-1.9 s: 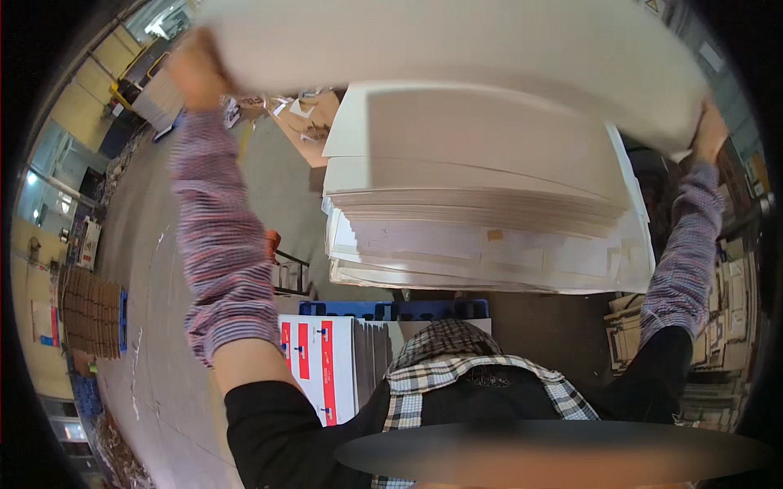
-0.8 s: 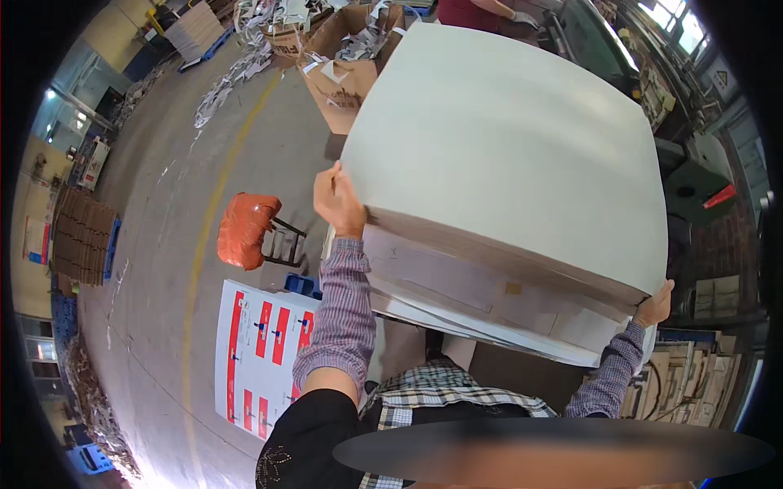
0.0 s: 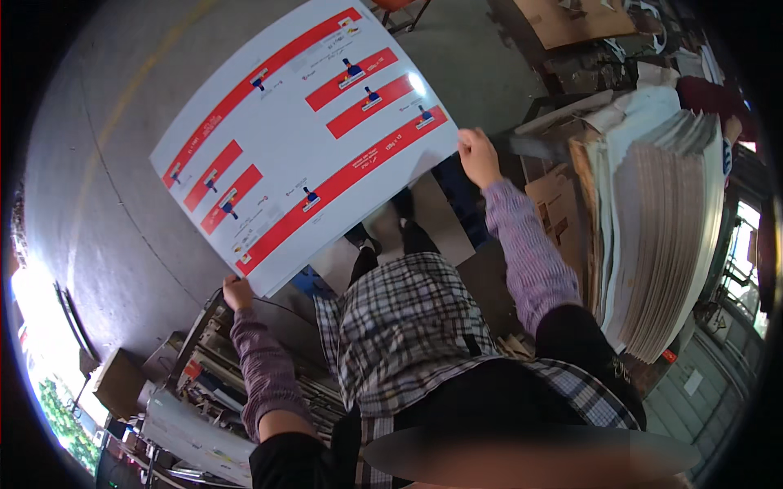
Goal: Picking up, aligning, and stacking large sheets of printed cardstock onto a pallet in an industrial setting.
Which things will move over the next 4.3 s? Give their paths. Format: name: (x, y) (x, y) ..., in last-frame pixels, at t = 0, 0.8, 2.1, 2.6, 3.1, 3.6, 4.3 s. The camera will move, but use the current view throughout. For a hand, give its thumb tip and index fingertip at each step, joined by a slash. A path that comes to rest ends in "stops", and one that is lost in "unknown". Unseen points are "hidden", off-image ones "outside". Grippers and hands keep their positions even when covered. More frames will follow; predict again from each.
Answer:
bundle of red-and-white printed cardstock sheets: (291, 141) (264, 140) (196, 176) (231, 181) (230, 198) (258, 200) (212, 210)
left hand: (231, 279)/(226, 279) (267, 286)/(257, 282) (234, 243)/(222, 220) (220, 194)/(194, 189) (188, 298)/(206, 290) (247, 301)/(254, 293) (236, 311)/(233, 303)
right hand: (453, 140)/(456, 133) (454, 116)/(459, 110) (408, 143)/(372, 146) (353, 113)/(342, 84) (396, 148)/(344, 130) (256, 101)/(239, 87) (244, 87)/(248, 82)

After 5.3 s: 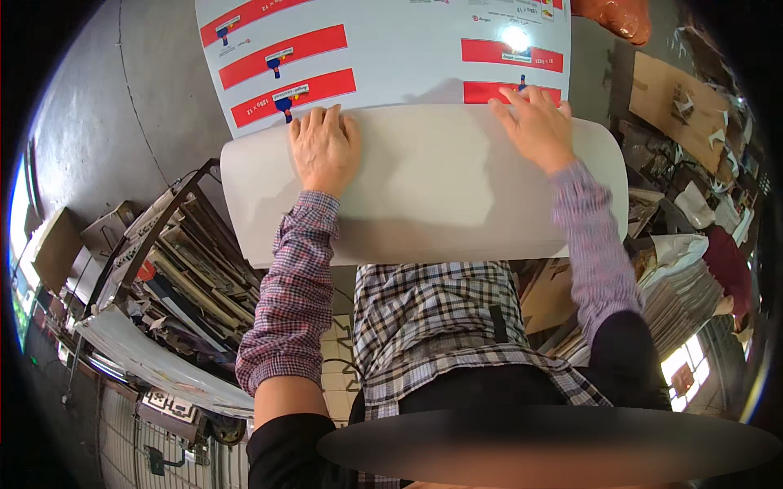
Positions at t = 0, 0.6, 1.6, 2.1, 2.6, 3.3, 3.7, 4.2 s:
bundle of red-and-white printed cardstock sheets: (422, 159) (408, 159) (418, 141) (371, 99) (492, 267) (709, 330) (680, 220) (680, 243)
left hand: (349, 116)/(337, 114) (253, 141)/(240, 134) (204, 143)/(209, 150) (164, 97)/(165, 103) (185, 222)/(195, 210) unknown
right hand: (489, 125)/(501, 111) (544, 112)/(552, 107) (593, 109)/(588, 121) (541, 37)/(546, 57) (586, 261)/(571, 264) (628, 423)/(632, 415) (638, 290)/(628, 291) (631, 311)/(622, 313)

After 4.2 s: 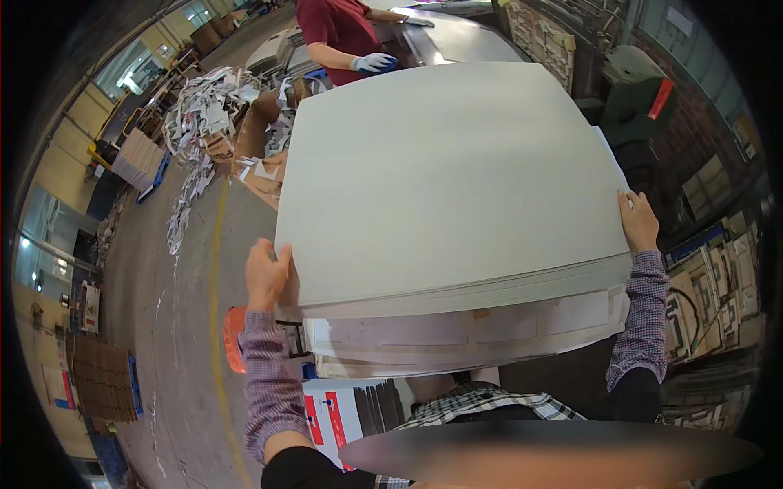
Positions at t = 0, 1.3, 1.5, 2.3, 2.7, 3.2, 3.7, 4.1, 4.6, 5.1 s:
bundle of red-and-white printed cardstock sheets: (447, 183) (440, 171) (452, 162) (451, 203) (452, 188) (451, 185) (452, 184) (443, 180) stops
left hand: (285, 247)/(271, 246) (275, 286)/(273, 273) (274, 288)/(275, 276) (271, 295)/(267, 283) (268, 295)/(266, 282) (269, 291)/(266, 279) (267, 290)/(266, 277) (266, 288)/(266, 276) (269, 288)/(267, 275) (594, 367)/(619, 350)
right hand: (622, 193)/(631, 202) (639, 256)/(638, 244) (635, 254)/(628, 241) (636, 263)/(636, 249) (633, 261)/(633, 246) (631, 258)/(631, 242) (631, 258)/(632, 241) (631, 256)/(633, 240) (634, 259)/(634, 243) (627, 247)/(627, 233)

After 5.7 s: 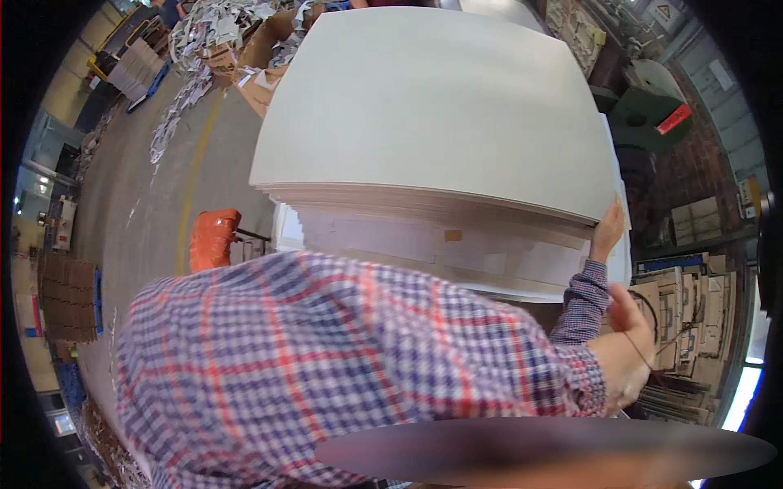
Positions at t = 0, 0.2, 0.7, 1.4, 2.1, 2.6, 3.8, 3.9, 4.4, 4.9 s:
bundle of red-and-white printed cardstock sheets: (250, 352) (250, 352) (250, 352) (250, 352) (250, 352) (250, 352) (229, 388) (224, 387) (207, 408) (198, 409)
left hand: (596, 383)/(604, 345) (551, 326)/(549, 294) (419, 394)/(409, 377) (340, 377)/(341, 369) (332, 360)/(333, 363) (333, 400)/(335, 403) (321, 447)/(324, 451) (318, 440)/(311, 445) (307, 412)/(293, 408) (285, 417)/(278, 411)
right hand: (613, 204)/(614, 192) (609, 202)/(611, 190) (608, 205)/(610, 192) (609, 201)/(610, 189) (607, 200)/(610, 187) (565, 161)/(569, 149) (290, 289)/(303, 285) (292, 287)/(304, 283) (238, 328)/(243, 320) (282, 350)/(268, 361)

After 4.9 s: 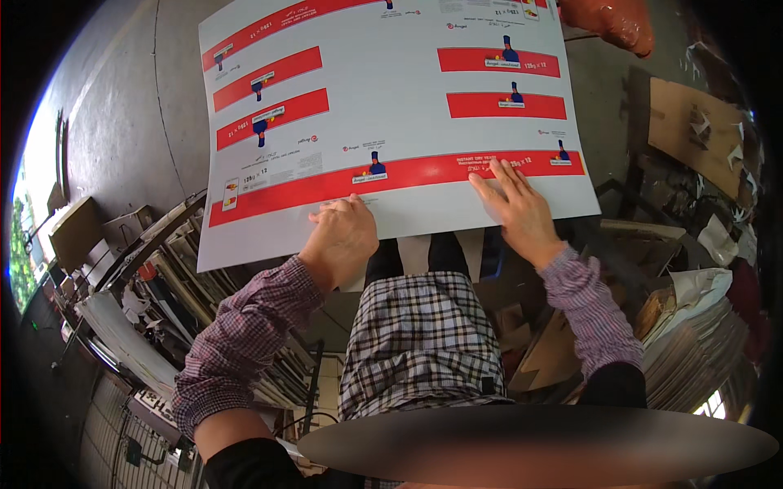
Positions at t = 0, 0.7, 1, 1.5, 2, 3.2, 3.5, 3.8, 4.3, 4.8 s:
bundle of red-and-white printed cardstock sheets: (385, 98) (353, 130) (331, 146) (329, 187) (379, 162) (387, 158) (362, 206) (398, 210) (381, 184) (381, 178)
left hand: (342, 226)/(345, 203) (314, 126)/(290, 98) (230, 173)/(191, 175) (235, 233)/(252, 234) (254, 244)/(266, 235) (259, 26)/(254, 27) (339, 143)/(326, 137) (341, 165)/(332, 158) (322, 140)/(321, 146) (210, 180)/(211, 173)
right hand: (504, 206)/(478, 174) (485, 108)/(486, 74) (496, 123)/(499, 89) (550, 253)/(501, 233) (410, 23)/outside (453, 97)/(417, 54) (413, 299)/(423, 238) (477, 154)/(500, 147) (556, 144)/(559, 139) (576, 130)/(576, 126)

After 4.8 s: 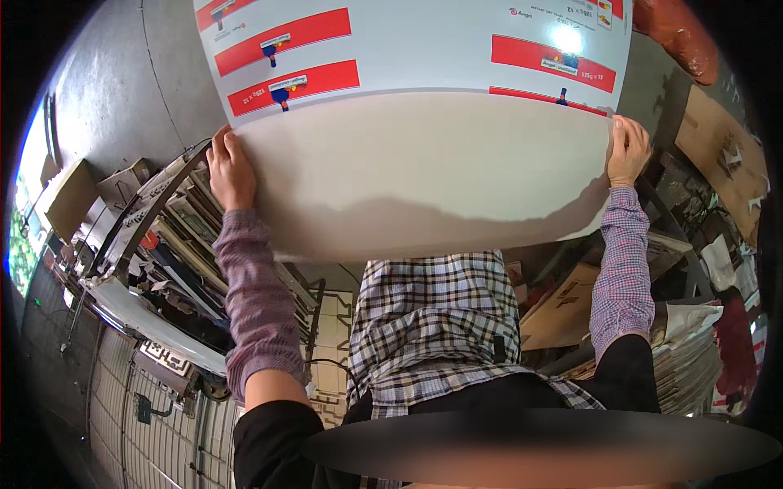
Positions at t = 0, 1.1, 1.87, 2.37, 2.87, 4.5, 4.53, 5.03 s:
bundle of red-and-white printed cardstock sheets: (428, 147) (449, 117) (504, 287) (617, 356) (700, 311) hidden hidden hidden
left hand: (224, 137)/(223, 127) (219, 65)/(212, 70) (217, 214)/(228, 217) (737, 220)/(719, 193) unknown
right hand: (615, 121)/(614, 116) (637, 66)/(639, 83) (619, 302)/(604, 302) (583, 407)/(580, 398) (622, 387)/(620, 380) (516, 212)/(517, 209) (511, 206)/(511, 203) (515, 44)/(524, 45)

